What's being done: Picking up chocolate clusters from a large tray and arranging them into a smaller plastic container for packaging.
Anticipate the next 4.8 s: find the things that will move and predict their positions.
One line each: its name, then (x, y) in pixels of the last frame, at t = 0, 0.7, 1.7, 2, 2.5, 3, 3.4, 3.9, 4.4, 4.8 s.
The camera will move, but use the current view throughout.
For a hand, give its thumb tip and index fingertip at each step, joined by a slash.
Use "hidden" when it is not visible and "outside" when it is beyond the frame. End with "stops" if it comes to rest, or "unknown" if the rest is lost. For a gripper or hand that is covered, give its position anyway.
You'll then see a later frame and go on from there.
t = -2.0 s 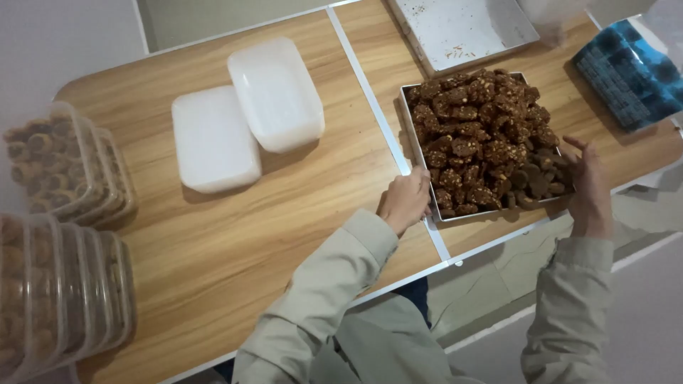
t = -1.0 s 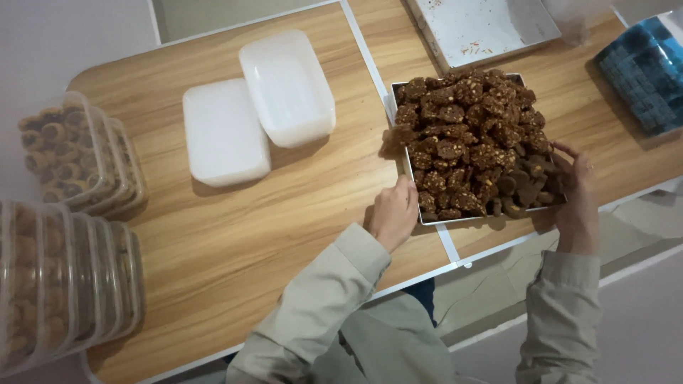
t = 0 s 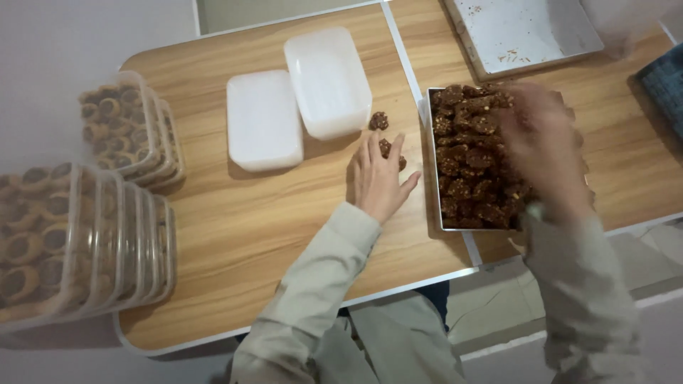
metal tray of chocolate clusters: (496, 158) (496, 158) (496, 158) (496, 158) (496, 158) (519, 153) (510, 159) stops
pair of chocolate nut clusters: (392, 155) (373, 159) hidden hidden hidden hidden hidden hidden hidden hidden
left hand: (418, 172)/(400, 136) (382, 181)/(386, 165) (434, 177)/(431, 157) (514, 197)/(527, 176) (510, 202)/(515, 175) (512, 205)/(513, 169) (455, 155)/(442, 133) (434, 152)/(424, 166) stops
right hand: (496, 114)/(499, 87) (397, 131)/(389, 105) (534, 148)/(537, 129) (572, 147)/(579, 133) (607, 152)/(608, 143) (598, 153)/(589, 139) (593, 155)/(588, 138) (596, 163)/(594, 150) (594, 156)/(584, 143) (591, 158)/(582, 143)

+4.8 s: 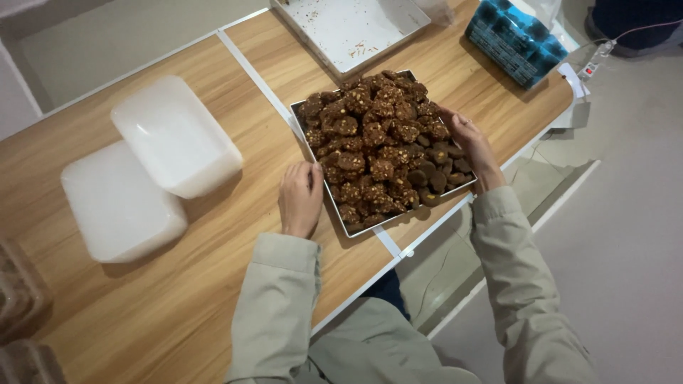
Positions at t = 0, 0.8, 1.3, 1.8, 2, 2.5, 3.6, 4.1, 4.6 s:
metal tray of chocolate clusters: (383, 151) (383, 152) (378, 157) (361, 157) (353, 156) (342, 150) (282, 159) (274, 162) (247, 181)
stack of plastic containers: (176, 137) (176, 137) (176, 137) (176, 137) (176, 137) (176, 137) (115, 163) (106, 167) (108, 170)
stack of plastic lids: (122, 203) (122, 203) (122, 203) (122, 203) (122, 203) (122, 203) (42, 231) (42, 237) (46, 242)
left hand: (318, 165)/(318, 179) (317, 165)/(318, 178) (316, 173)/(314, 186) (294, 177)/(296, 192) (286, 179)/(288, 194) (260, 187)/(257, 198) (157, 222)/(120, 204) (151, 216)/(118, 203) (145, 218)/(122, 207)
right hand: (453, 118)/(444, 107) (453, 117)/(444, 109) (450, 119)/(438, 110) (434, 110)/(420, 103) (426, 108)/(411, 102) (404, 116)/(385, 104) (353, 109)/(330, 107) (342, 124)/(326, 106) (310, 248)/(295, 180)

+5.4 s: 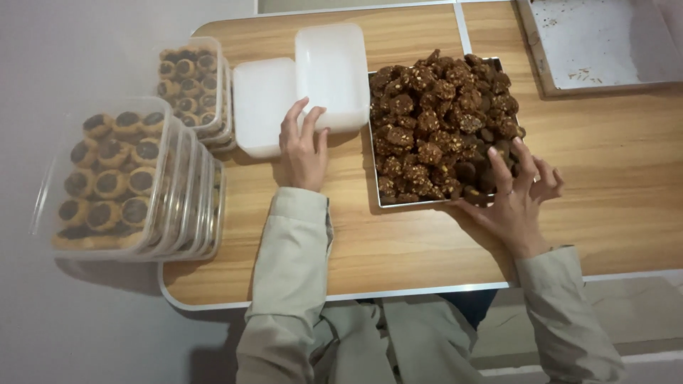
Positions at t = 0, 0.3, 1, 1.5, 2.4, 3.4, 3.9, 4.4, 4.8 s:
stack of plastic containers: (332, 77) (330, 77) (330, 82) (329, 87) stops
clear plastic container: hidden hidden hidden (329, 76) (329, 75) (423, 244) (386, 248) (384, 241) (385, 238)
left hand: (323, 128)/(323, 111) (330, 124)/(324, 113) (335, 125)/(326, 119) (329, 123)/(327, 124) (323, 122)/(329, 123) (376, 226)/(390, 224) (348, 229)/(359, 232) (358, 225)/(363, 225) (372, 341)/(385, 322)
right hand: (449, 199)/(490, 150) (450, 196)/(509, 140) (458, 190)/(522, 136) (573, 158)/(593, 144) (573, 158)/(589, 145) (584, 175)/(568, 161) (587, 180)/(563, 167) (586, 175)/(564, 164) (573, 177)/(556, 167)

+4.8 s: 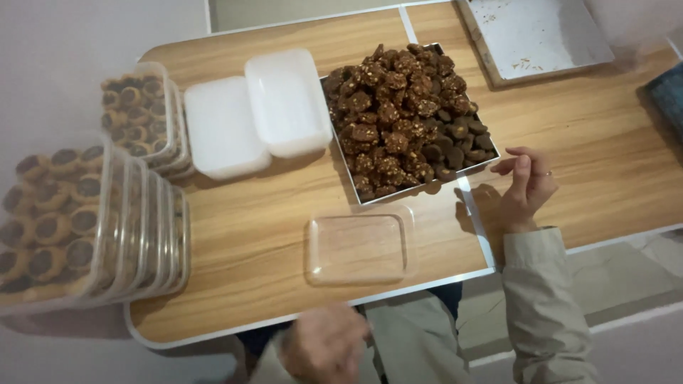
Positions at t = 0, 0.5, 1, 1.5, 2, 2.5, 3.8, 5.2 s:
left hand: (356, 352)/(367, 330) (334, 318)/(323, 312) (346, 349)/(336, 339) (320, 375)/(296, 360) outside/(363, 382) (400, 353)/(393, 373) (485, 327)/(489, 362) (427, 375)/(446, 332)
right hand: (526, 159)/(510, 151) (522, 155)/(507, 149) (519, 155)/(506, 150) (519, 156)/(506, 149) (517, 155)/(505, 148) (515, 153)/(507, 147) (522, 155)/(518, 145) (510, 148)/(508, 142)

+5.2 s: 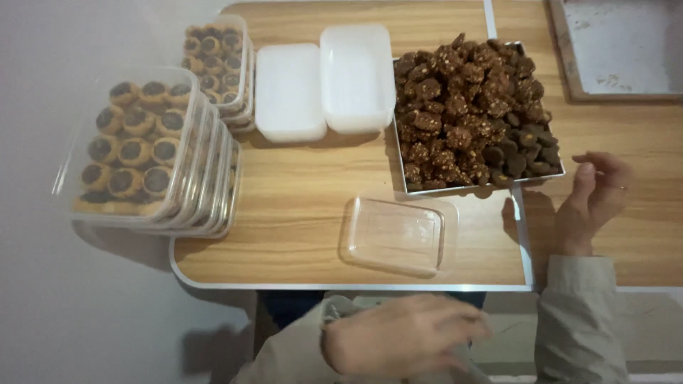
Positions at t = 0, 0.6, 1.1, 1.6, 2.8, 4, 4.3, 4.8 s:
clear plastic container: (400, 234) (400, 234) (399, 231) (404, 237) (424, 230) (426, 227) (426, 229) (423, 232)
chocolate nut cluster: hidden hidden hidden hidden hidden (455, 144) (414, 211) (393, 224)
left hand: (466, 371)/(491, 334) (348, 150)/(353, 141) (387, 194)/(390, 188) (390, 198)/(394, 198) (399, 196)/(401, 196) (398, 196)/(393, 198) (399, 203)/(394, 195) (398, 198)/(398, 195)
right hand: (592, 164)/(590, 157) (466, 142)/(471, 128) (453, 157)/(458, 130) (585, 114)/(584, 110) (571, 113)/(584, 100) (452, 152)/(467, 137) (419, 223)/(420, 203) (404, 234)/(398, 217)

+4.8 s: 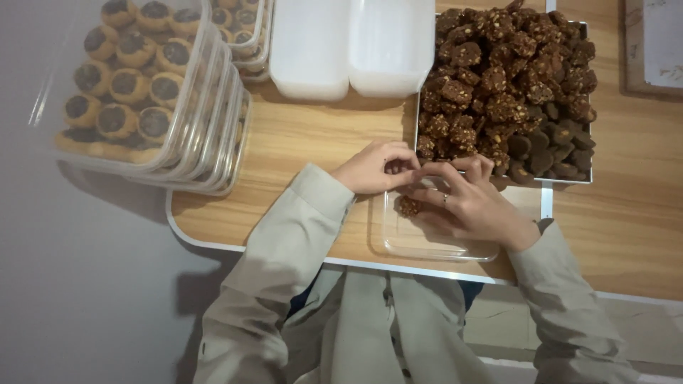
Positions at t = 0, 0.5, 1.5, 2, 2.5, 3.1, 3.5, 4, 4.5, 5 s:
chocolate nut cluster: hidden hidden hidden hidden (465, 141) (465, 141) (465, 147) (472, 144) (510, 138) (500, 166)
left hand: (418, 177)/(419, 173) (414, 178)/(418, 172) (412, 177)/(411, 165) (412, 179)/(410, 167) (416, 171)/(412, 162) (380, 118)/(388, 124) (373, 113)/(381, 116) (387, 120)/(392, 120) (385, 117)/(390, 116) (392, 123)/(398, 127)
right hand: (419, 216)/(415, 198) (418, 211)/(417, 194) (421, 215)/(422, 203) (431, 199)/(428, 188) (462, 148)/(483, 130) (464, 148)/(479, 134) (460, 153)/(477, 139) (467, 151)/(482, 133) (512, 147)/(526, 124) (518, 169)/(484, 153)

